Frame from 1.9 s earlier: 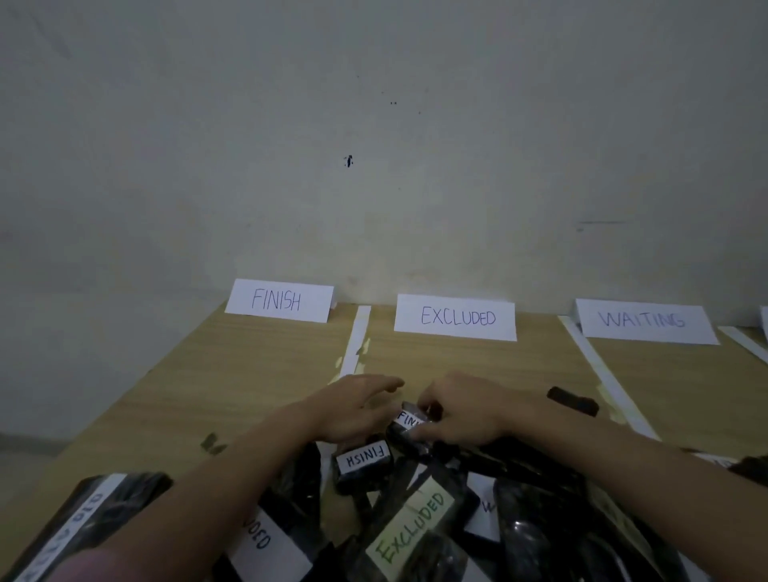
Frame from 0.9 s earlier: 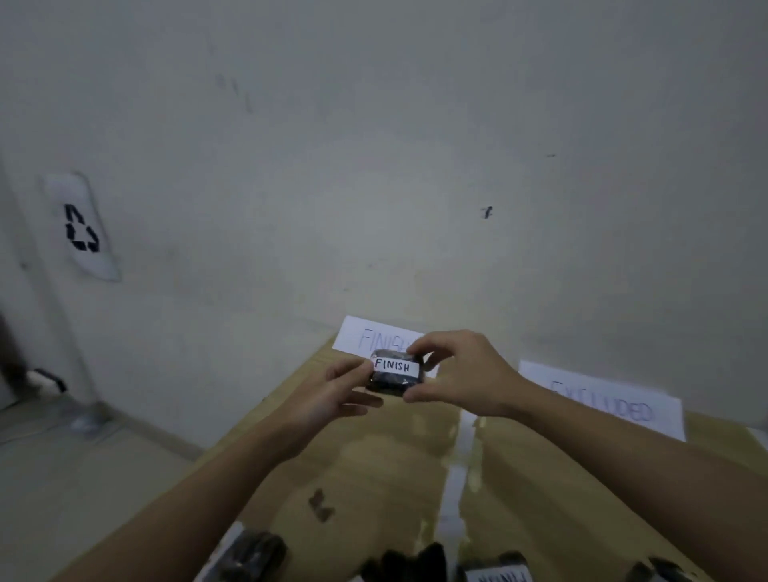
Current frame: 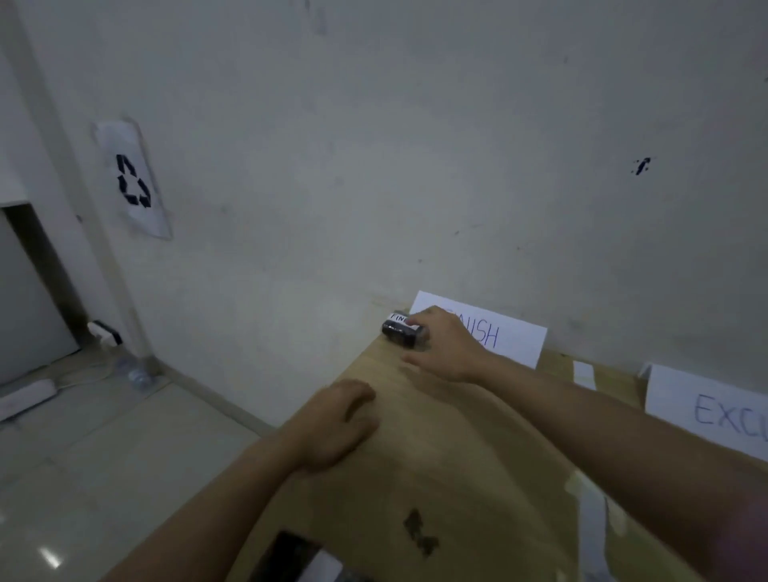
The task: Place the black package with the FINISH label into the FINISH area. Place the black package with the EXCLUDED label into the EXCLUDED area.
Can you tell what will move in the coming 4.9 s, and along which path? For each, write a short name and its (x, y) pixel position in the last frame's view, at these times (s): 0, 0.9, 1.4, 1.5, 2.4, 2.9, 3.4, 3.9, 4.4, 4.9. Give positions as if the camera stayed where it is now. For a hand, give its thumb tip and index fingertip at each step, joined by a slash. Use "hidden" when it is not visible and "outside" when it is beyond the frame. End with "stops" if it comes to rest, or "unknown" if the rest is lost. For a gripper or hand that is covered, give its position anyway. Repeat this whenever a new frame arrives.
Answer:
wide black package with white EXCLUDED label: (300, 564) (399, 504) (751, 393) (757, 424) (702, 458) stops
small black package with white FINISH label: outside outside outside outside outside (767, 491) (715, 492) (470, 359) (443, 342) (444, 344)
left hand: (382, 410)/(380, 378) (294, 428)/(328, 444) (620, 473)/(610, 425) (663, 491)/(652, 440) (636, 552)/(645, 502) outside/(734, 468) (676, 451)/(730, 452) (455, 420)/(451, 390) (451, 430)/(458, 407) (477, 509)/(480, 467)
right hand: (402, 353)/(404, 324) (437, 513)/(437, 473) outside outside outside outside (763, 565)/outside (477, 373)/(479, 348) (445, 355)/(452, 333) (544, 562)/(519, 541)

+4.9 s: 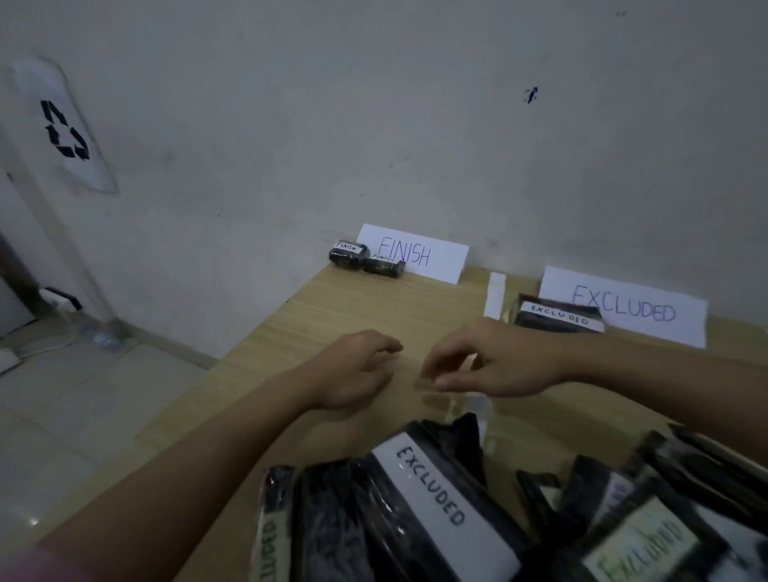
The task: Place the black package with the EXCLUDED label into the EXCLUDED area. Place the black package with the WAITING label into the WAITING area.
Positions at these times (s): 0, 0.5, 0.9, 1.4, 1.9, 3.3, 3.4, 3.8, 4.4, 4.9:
thick black package with white EXCLUDED label: (442, 502) (429, 528) (462, 424) (661, 322) (677, 329) (678, 346) stops
left hand: (394, 365)/(400, 341) (395, 379)/(403, 384) (430, 363)/(436, 375) (644, 304)/(621, 303) (637, 356)/(626, 338) outside outside outside outside outside
right hand: (430, 379)/(418, 375) (390, 483)/(388, 414) (453, 374)/(460, 333) (639, 365)/(663, 251) (670, 354)/(664, 301) outside outside outside outside outside

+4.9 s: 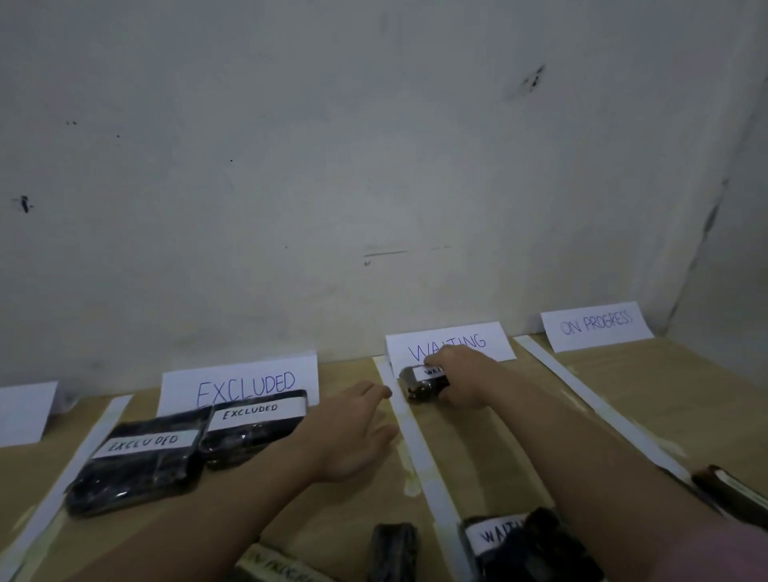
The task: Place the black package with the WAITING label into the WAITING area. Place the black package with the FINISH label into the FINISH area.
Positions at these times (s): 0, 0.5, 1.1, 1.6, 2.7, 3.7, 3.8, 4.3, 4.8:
black package with pale green WAITING label: (625, 566) (625, 566) (553, 517) (442, 435) (508, 372) hidden hidden hidden (513, 377)
squarish black package with white FINISH label: hidden hidden hidden hidden hidden (567, 492) (562, 470) (466, 467) outside
left hand: (401, 414)/(399, 377) (430, 455)/(435, 414) outside/(510, 545) (367, 467)/(395, 456) (470, 412)/(471, 390) (542, 485)/(543, 438) (525, 446)/(527, 416) (410, 434)/(437, 423) outside
right hand: (444, 387)/(430, 364) (472, 457)/(444, 420) outside/(468, 503) (489, 517)/(471, 391) (536, 380)/(515, 349) (582, 445)/(562, 449) (590, 400)/(554, 433) (515, 400)/(486, 407) outside

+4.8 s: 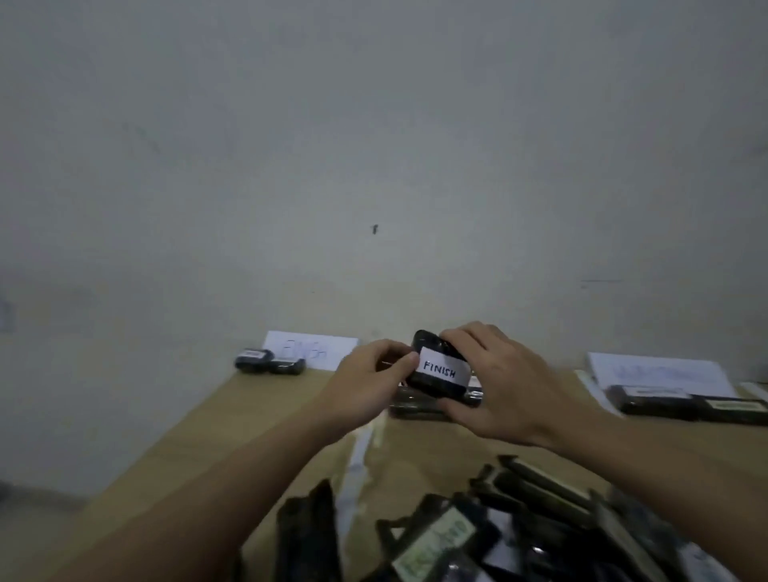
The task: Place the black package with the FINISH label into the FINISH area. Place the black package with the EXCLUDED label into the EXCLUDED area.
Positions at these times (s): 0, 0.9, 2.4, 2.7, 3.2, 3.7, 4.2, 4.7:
squarish black package with white FINISH label: (440, 366) (317, 367) hidden (318, 368) stops
long black package with white EXCLUDED label: (307, 534) (307, 534) (407, 378) (463, 351) (632, 419) (626, 438) (513, 392) (414, 418)
left hand: (413, 352)/(421, 354) (285, 417)/(291, 396) (353, 354)/(382, 363) (470, 378)/(478, 369) (624, 406)/(637, 409) (539, 407)/(532, 425) (461, 419)/(460, 427) (387, 439)/(389, 446)
right hand: (439, 400)/(439, 345) (312, 371)/(319, 354) (447, 368)/(447, 380) (493, 368)/(493, 380) (674, 449)/(643, 390) (646, 463)/(620, 405) (524, 404)/(515, 368) (419, 426)/(415, 397)

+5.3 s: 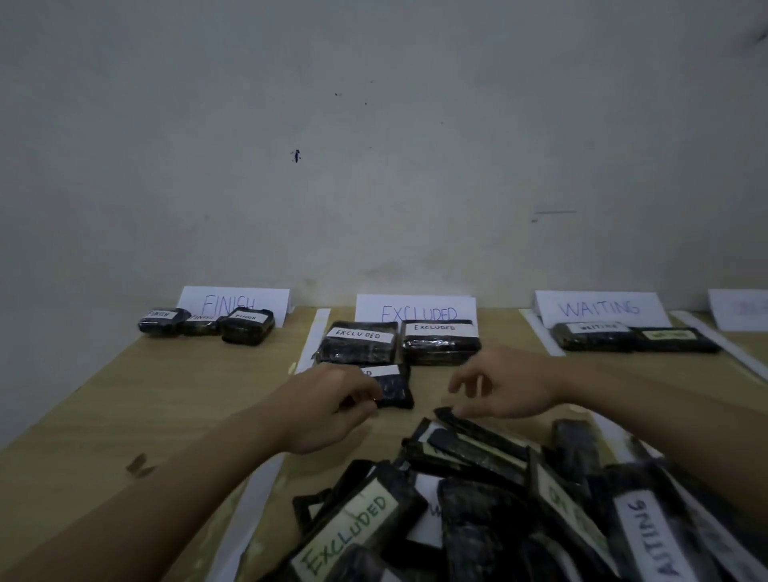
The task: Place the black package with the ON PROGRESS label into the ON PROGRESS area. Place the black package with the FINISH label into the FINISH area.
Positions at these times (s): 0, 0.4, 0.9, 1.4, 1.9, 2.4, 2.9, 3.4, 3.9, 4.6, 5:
flat black package with pale ON PROGRESS label: (482, 434) (478, 395) (521, 310) outside outside outside outside stops
left hand: (384, 395)/(392, 389) (433, 373)/(432, 380) (488, 310)/(497, 300) (758, 319)/(743, 308) (719, 352)/(740, 341) (730, 363)/(747, 349) outside outside outside outside outside
right hand: (446, 410)/(445, 392) (477, 413)/(469, 369) (521, 349)/(516, 280) outside outside outside outside outside outside outside outside

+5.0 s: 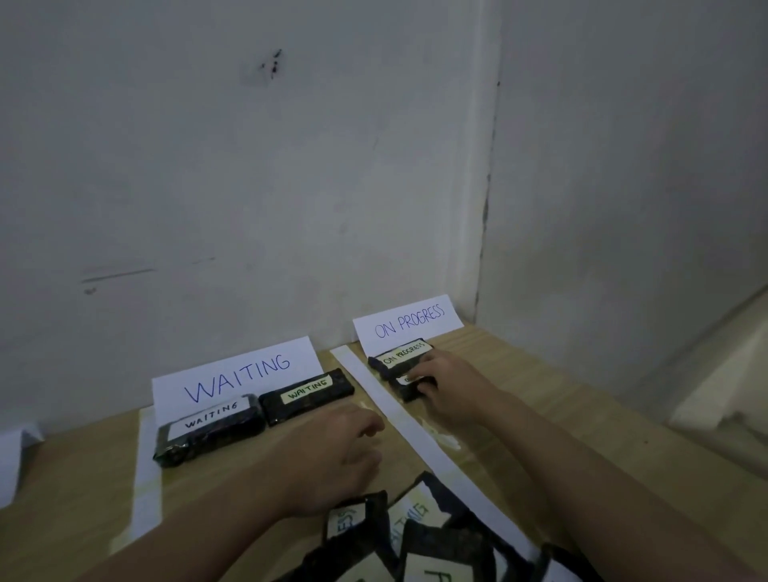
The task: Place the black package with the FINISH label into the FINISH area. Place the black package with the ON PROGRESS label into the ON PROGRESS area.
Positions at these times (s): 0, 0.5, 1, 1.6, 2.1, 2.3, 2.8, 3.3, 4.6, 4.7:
slim black package with green-lettered ON PROGRESS label: (414, 384) (429, 378) stops
flat black package with pale green FINISH label: (593, 525) (593, 525) (565, 504) outside hidden hidden hidden hidden hidden hidden
left hand: (392, 434)/(399, 407) (441, 412)/(458, 396) (521, 491)/(530, 451) unknown
right hand: (419, 379)/(407, 369) (531, 439)/(510, 431) (527, 505)/(554, 456) unknown

